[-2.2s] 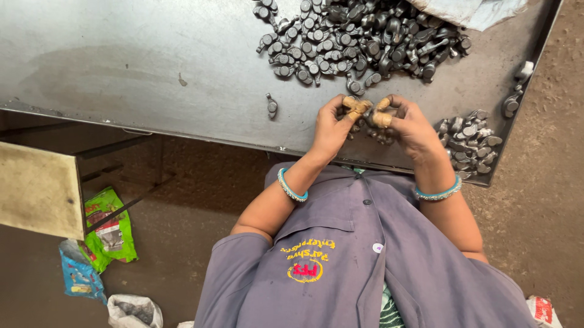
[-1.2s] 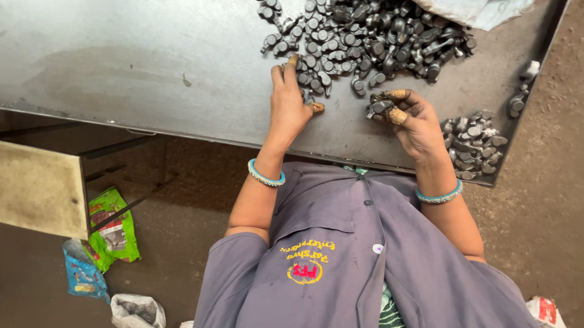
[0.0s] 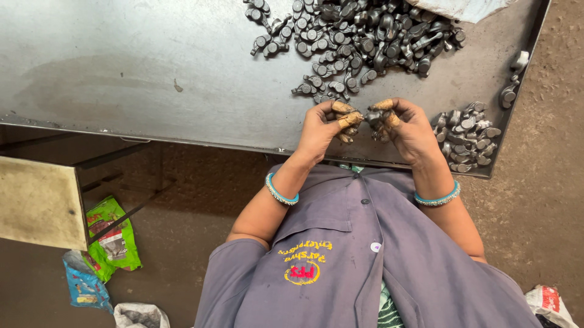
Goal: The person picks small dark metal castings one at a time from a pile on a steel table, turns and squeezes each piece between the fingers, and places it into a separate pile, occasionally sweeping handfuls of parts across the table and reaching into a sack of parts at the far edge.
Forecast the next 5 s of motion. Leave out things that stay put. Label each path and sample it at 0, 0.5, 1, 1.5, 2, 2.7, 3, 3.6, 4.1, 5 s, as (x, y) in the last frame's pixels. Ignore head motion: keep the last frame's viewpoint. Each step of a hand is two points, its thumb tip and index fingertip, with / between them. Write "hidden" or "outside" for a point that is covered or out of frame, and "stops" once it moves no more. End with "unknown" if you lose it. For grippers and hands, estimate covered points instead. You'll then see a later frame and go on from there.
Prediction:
small dark metal casting: (349, 121) (324, 126) (324, 126) (324, 126) (324, 126) (324, 126) (324, 126) (336, 114) (360, 113) hidden
handful of dark metal castings: hidden hidden (371, 108) (382, 119) (367, 105) (398, 81) hidden hidden hidden hidden
handful of dark metal castings: hidden hidden hidden hidden hidden hidden (342, 102) (388, 109) (402, 106) hidden
left hand: (352, 117)/(352, 112) (323, 116)/(294, 71) (301, 99)/(296, 81) (292, 103)/(293, 90) (331, 111)/(333, 105) (330, 115)/(312, 93) (317, 136)/(304, 90) (337, 131)/(328, 100) (357, 122)/(356, 102) (322, 103)/(306, 66)
right hand: (386, 117)/(379, 109) (383, 89)/(392, 56) (367, 116)/(374, 101) (393, 113)/(383, 106) (365, 118)/(363, 89) (391, 94)/(400, 77) (344, 115)/(338, 88) (387, 114)/(396, 99) (420, 104)/(406, 98) (366, 117)/(381, 95)

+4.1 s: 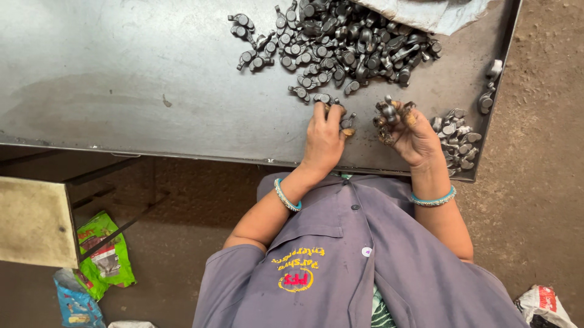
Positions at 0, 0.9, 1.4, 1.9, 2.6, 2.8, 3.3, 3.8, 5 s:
handful of dark metal castings: hidden (364, 114) (363, 132) (342, 110) (362, 113) (363, 115) (364, 115) (367, 114) hidden
left hand: (345, 131)/(343, 111) (310, 113)/(292, 78) (311, 113)/(303, 78) (308, 114)/(304, 86) (312, 111)/(307, 86) (333, 118)/(334, 100) (337, 110)/(337, 101) (342, 115)/(343, 105) (278, 68)/(230, 7)
right hand: (404, 112)/(391, 106) (354, 125)/(367, 103) (368, 135)/(360, 113) (335, 124)/(346, 97) (360, 124)/(367, 101) (359, 123)/(369, 104) (361, 128)/(374, 103) (358, 116)/(368, 102) (334, 107)/(340, 82)

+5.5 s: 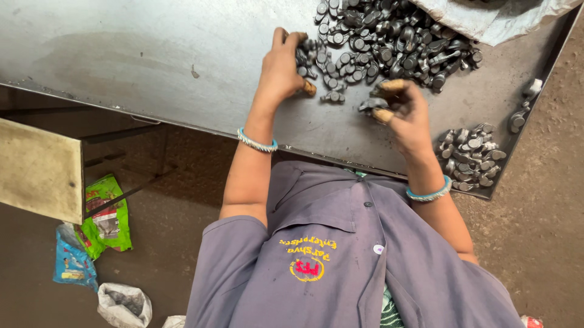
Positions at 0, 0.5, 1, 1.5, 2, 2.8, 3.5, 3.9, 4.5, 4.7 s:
cluster of dark metal castings: (306, 56) (323, 84) (322, 89) (324, 98) (325, 98) (321, 99) (321, 101) (319, 97) (334, 97) (339, 97)
handful of dark metal castings: (375, 106) (389, 126) (365, 109) (384, 120) (391, 132) (373, 115) hidden hidden hidden hidden
handful of dark metal castings: hidden hidden hidden hidden hidden hidden hidden (332, 115) (408, 119) (408, 119)
left hand: (304, 80)/(304, 36) (327, 114)/(317, 65) (320, 129)/(316, 71) (332, 132)/(313, 82) (332, 130)/(312, 81) (327, 126)/(313, 83) (324, 131)/(310, 83) (316, 123)/(313, 75) (342, 124)/(324, 92) (345, 121)/(329, 92)
right hand: (375, 111)/(385, 90) (396, 126)/(394, 116) (363, 120)/(357, 93) (374, 125)/(383, 113) (402, 121)/(393, 119) (366, 123)/(373, 105) (412, 94)/(427, 67) (332, 131)/(334, 116) (417, 127)/(422, 105) (416, 126)/(423, 103)

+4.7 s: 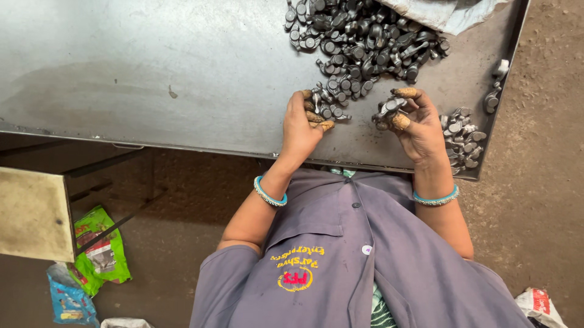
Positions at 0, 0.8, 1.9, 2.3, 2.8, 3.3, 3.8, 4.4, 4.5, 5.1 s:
handful of dark metal castings: hidden hidden (365, 130) (361, 99) (367, 111) (381, 122) (369, 114) hidden hidden hidden
handful of dark metal castings: hidden hidden hidden hidden hidden hidden hidden hidden (342, 87) (363, 107)
left hand: (329, 121)/(309, 95) (323, 114)/(304, 89) (336, 127)/(341, 112) (321, 111)/(313, 95) (316, 104)/(313, 81) (318, 100)/(325, 87) (348, 107)/(349, 103) (320, 110)/(311, 96) (315, 111)/(305, 91) (310, 113)/(306, 97)
right hand: (398, 117)/(401, 94) (393, 92)/(399, 77) (366, 117)/(367, 107) (345, 104)/(350, 79) (362, 118)/(366, 104) (392, 113)/(383, 102) (368, 122)/(368, 102) (391, 72)/(401, 58) (335, 103)/(342, 77) (353, 108)/(362, 95)

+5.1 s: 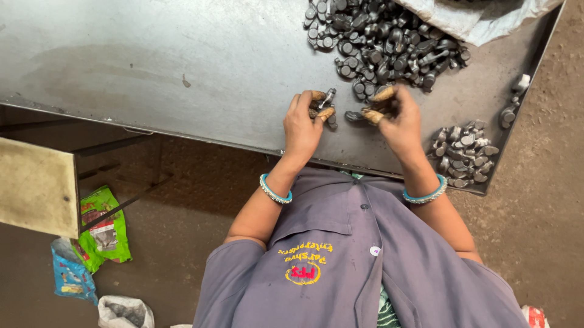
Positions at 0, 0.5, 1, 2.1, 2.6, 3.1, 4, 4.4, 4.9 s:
small shiny metal casting: (327, 98) (332, 94) (339, 93) hidden hidden hidden hidden hidden hidden
handful of dark metal castings: (374, 111) (373, 115) (377, 134) (408, 102) hidden hidden hidden hidden hidden
handful of dark metal castings: hidden hidden hidden hidden (370, 107) (387, 128) (387, 94) (404, 115) (395, 135)
left hand: (321, 113)/(317, 96) (324, 105)/(323, 92) (331, 102)/(333, 90) (345, 115)/(339, 106) (339, 130)/(336, 90) (346, 124)/(353, 85) (346, 129)/(352, 102) (356, 129)/(356, 106) (361, 124)/(360, 97)
right hand: (364, 111)/(374, 99) (365, 122)/(374, 107) (384, 137)/(381, 122) (408, 109)/(410, 91) (365, 123)/(371, 103) (395, 129)/(395, 114) (374, 103)/(394, 89) (413, 119)/(411, 102) (403, 129)/(399, 119)

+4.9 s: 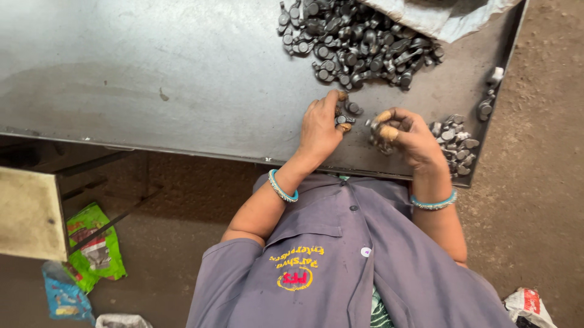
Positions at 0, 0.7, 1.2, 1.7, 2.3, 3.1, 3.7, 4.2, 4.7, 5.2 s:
handful of dark metal castings: (380, 133) (372, 106) (374, 131) (362, 122) hidden hidden hidden hidden hidden hidden
handful of dark metal castings: hidden hidden hidden hidden hidden (362, 119) (377, 123) (347, 106) (366, 123) hidden
small cluster of dark metal castings: hidden hidden hidden (326, 70) (327, 71) (333, 110) (325, 109) stops
left hand: (345, 125)/(341, 98) (334, 133)/(327, 105) (330, 131)/(323, 110) (345, 128)/(341, 110) (332, 100)/(328, 67) (332, 125)/(335, 99) (327, 122)/(322, 94) (322, 121)/(316, 97) (318, 107)/(315, 94) (302, 104)/(304, 86)
right hand: (386, 127)/(382, 117) (365, 110)/(372, 96) (384, 124)/(376, 118) (364, 123)/(359, 110) (387, 87)/(397, 65) (360, 129)/(368, 108) (387, 123)/(375, 115) (357, 117)/(347, 95) (375, 125)/(375, 110) (376, 98)/(382, 69)

